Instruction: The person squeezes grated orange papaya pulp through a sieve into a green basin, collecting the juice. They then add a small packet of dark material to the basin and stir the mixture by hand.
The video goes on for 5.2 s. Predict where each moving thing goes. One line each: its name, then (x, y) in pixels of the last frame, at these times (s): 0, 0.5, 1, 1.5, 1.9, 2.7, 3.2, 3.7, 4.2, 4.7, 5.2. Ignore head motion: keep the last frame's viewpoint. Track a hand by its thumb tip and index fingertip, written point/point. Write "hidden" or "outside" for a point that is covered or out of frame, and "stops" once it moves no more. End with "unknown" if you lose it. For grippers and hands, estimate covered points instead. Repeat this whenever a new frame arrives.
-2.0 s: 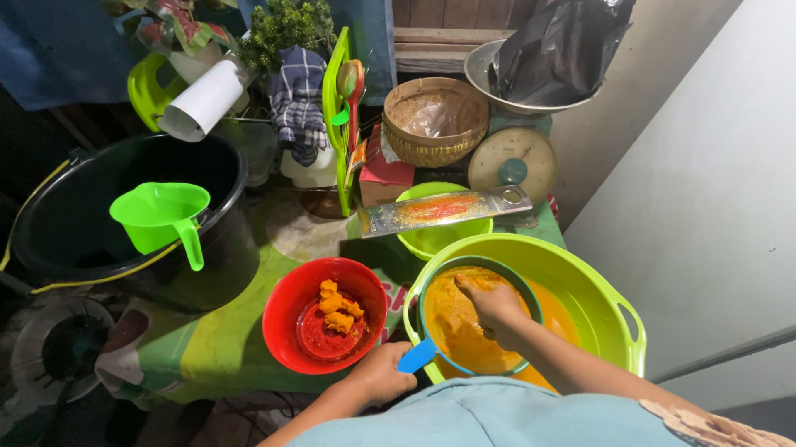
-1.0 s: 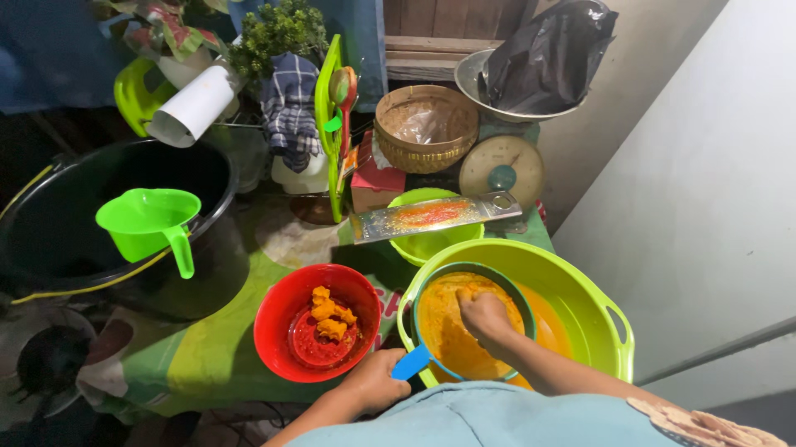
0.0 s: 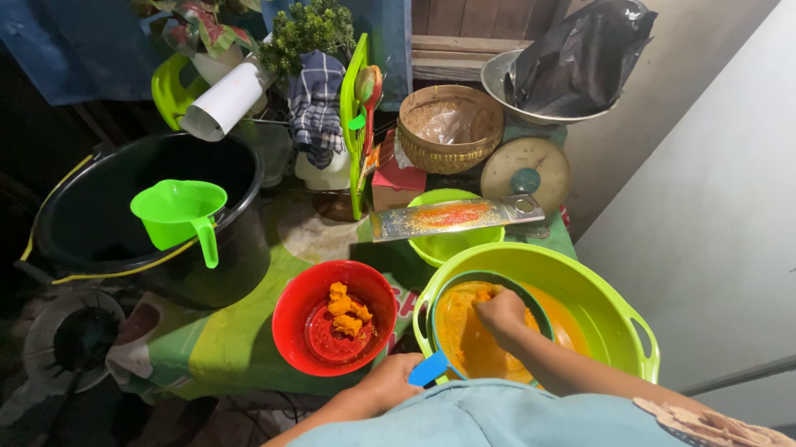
green sieve with blue handle: (489, 329) (483, 315) stops
left hand: (424, 392)/(427, 378) (416, 385)/(418, 373) (413, 381)/(418, 366) (410, 377)/(413, 365) stops
right hand: (476, 303)/(482, 295) (478, 286)/(476, 273) (468, 285)/(464, 270) (493, 295)/(482, 281) (478, 306)/(470, 294) (461, 347)/(448, 341) (510, 330)/(504, 330) (486, 313)/(469, 298) (461, 333)/(445, 315) (485, 323)/(478, 321) (448, 344)/(451, 337)

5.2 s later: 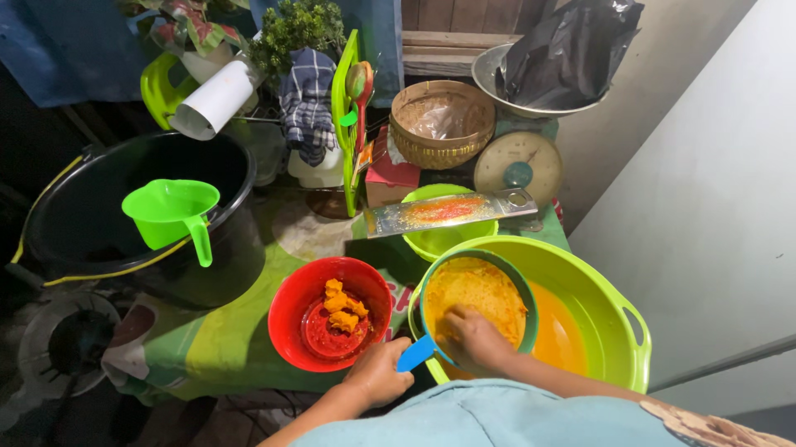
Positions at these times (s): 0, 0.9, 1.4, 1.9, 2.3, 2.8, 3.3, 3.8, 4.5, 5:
green sieve with blue handle: (476, 312) (475, 310) (475, 307) (477, 315) (475, 314) (471, 308) (473, 305) (488, 296) (511, 295) (492, 289)
left hand: (407, 377)/(404, 364) (409, 379)/(405, 367) (409, 379)/(405, 368) (411, 383)/(408, 373) (413, 385)/(411, 375) (404, 380)/(401, 370) (396, 367)/(396, 357) (417, 367)/(417, 357) (469, 360)/(463, 355) (461, 360)/(458, 360)
right hand: (441, 340)/(443, 332) (464, 325)/(475, 306) (477, 354)/(472, 343) (460, 309)/(453, 314) (472, 296)/(463, 295) (466, 257)/(480, 292) (482, 261)/(474, 290) (490, 267)/(487, 290) (489, 266)/(502, 297) (487, 290)/(477, 283)

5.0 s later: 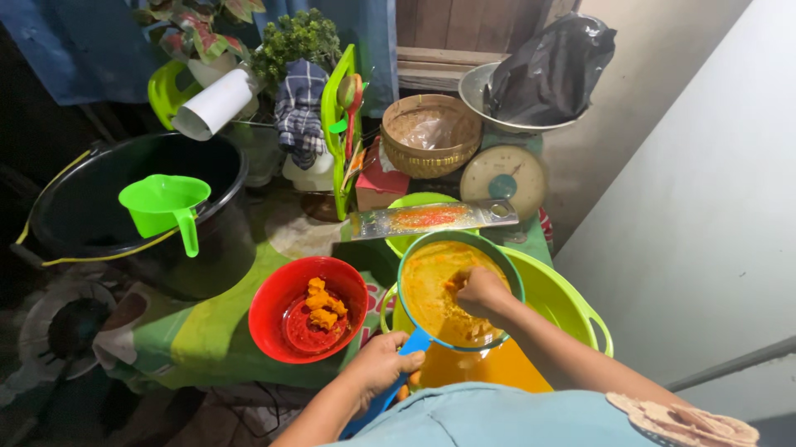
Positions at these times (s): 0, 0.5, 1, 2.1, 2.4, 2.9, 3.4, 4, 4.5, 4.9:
green sieve with blue handle: (459, 291) (471, 295) (463, 288) (469, 282) (474, 285) (477, 287) (474, 275) (471, 284) (463, 275) (458, 274)
left hand: (424, 357)/(423, 357) (433, 350)/(427, 360) (429, 342)/(418, 354) (431, 343)/(420, 348) (436, 346)/(428, 352) (436, 345)/(429, 349) (438, 336)/(430, 342) (433, 340)/(422, 349) (431, 333)/(425, 341) (428, 330)/(421, 341)
right hand: (459, 292)/(451, 286) (455, 306)/(452, 291) (443, 307)/(450, 306) (477, 270)/(469, 262) (468, 255)/(458, 247) (456, 274)/(440, 267) (466, 262)/(461, 254) (430, 301)/(433, 290) (429, 308)/(432, 297) (440, 315)/(438, 307)

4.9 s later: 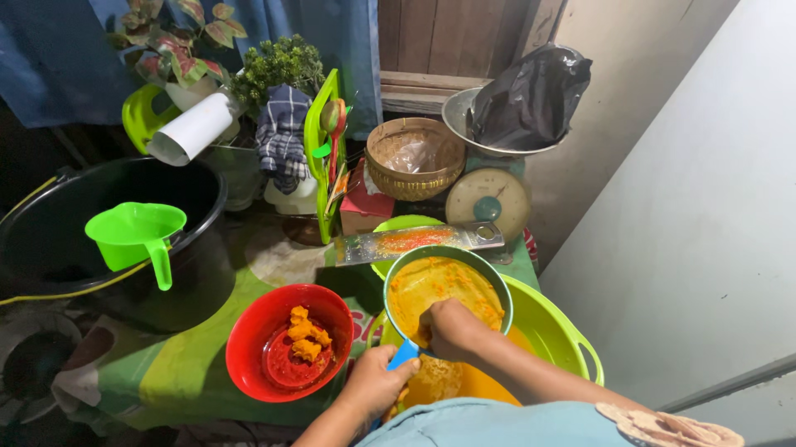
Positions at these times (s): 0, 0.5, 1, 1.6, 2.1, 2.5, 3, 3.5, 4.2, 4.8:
green sieve with blue handle: (446, 302) (453, 300) (462, 310) (469, 310) (470, 313) (467, 309) (480, 311) (476, 305) (473, 294) (466, 301)
handful of orange papaya pulp: hidden hidden (446, 308) (457, 315) (454, 319) (472, 274) (441, 277) (471, 272) (442, 302) (465, 321)
left hand: (417, 362)/(411, 374) (418, 367)/(410, 375) (427, 370)/(417, 376) (431, 371)/(424, 379) (433, 372)/(426, 380) (433, 372)/(426, 379) (441, 371)/(432, 377) (439, 369)/(424, 376) (437, 359)/(424, 366) (430, 362)/(414, 365)
right hand: (429, 345)/(427, 336) (438, 317)/(433, 310) (444, 304)/(433, 300) (447, 277)/(454, 310) (445, 291)/(453, 321) (466, 276)/(467, 274) (437, 282)/(436, 271) (470, 275)/(461, 260) (450, 309)/(434, 299) (478, 330)/(457, 322)

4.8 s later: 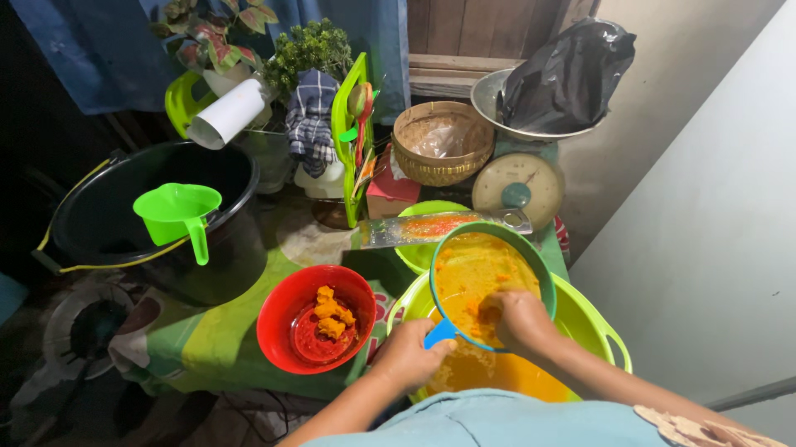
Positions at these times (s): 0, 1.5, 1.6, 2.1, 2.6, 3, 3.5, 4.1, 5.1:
handful of orange papaya pulp: (490, 308) (463, 307) (473, 322) (502, 309) (485, 316) (466, 293) (467, 312) (501, 326) (504, 290)
right hand: (503, 317)/(482, 309) (455, 321)/(453, 310) (467, 337)/(471, 331) (521, 317)/(508, 308) (487, 318)/(478, 314) (457, 309)/(454, 289) (457, 319)/(464, 311) (500, 343)/(499, 333) (489, 255)/(505, 282)

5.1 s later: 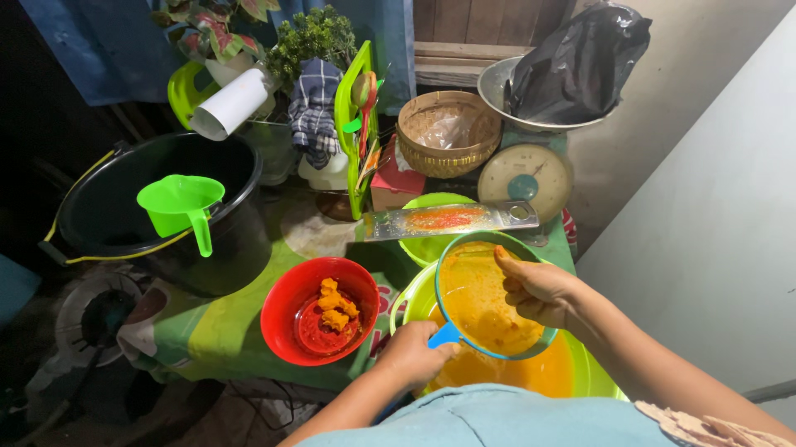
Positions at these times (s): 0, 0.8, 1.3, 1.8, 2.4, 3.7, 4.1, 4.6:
green sieve with blue handle: (498, 296) (502, 301) (503, 304) (490, 314) (473, 326) (498, 308) (492, 298) (345, 275)
handful of orange papaya pulp: (512, 283) (511, 279) (517, 283) (503, 285) (369, 266) (304, 331) (304, 331) hidden
left hand: (455, 350)/(443, 350) (460, 354)/(449, 356) (463, 358)/(452, 361) (452, 366)/(439, 368) (438, 385)/(432, 367) (444, 370)/(434, 365) (441, 363)/(431, 362) (338, 356)/(328, 357)
right hand: (498, 247)/(514, 275) (506, 242)/(514, 273) (513, 251)/(517, 278) (482, 280)/(493, 285) (367, 275)/(361, 267) (495, 307)/(480, 294) (477, 311)/(466, 296) (468, 269)/(469, 260)

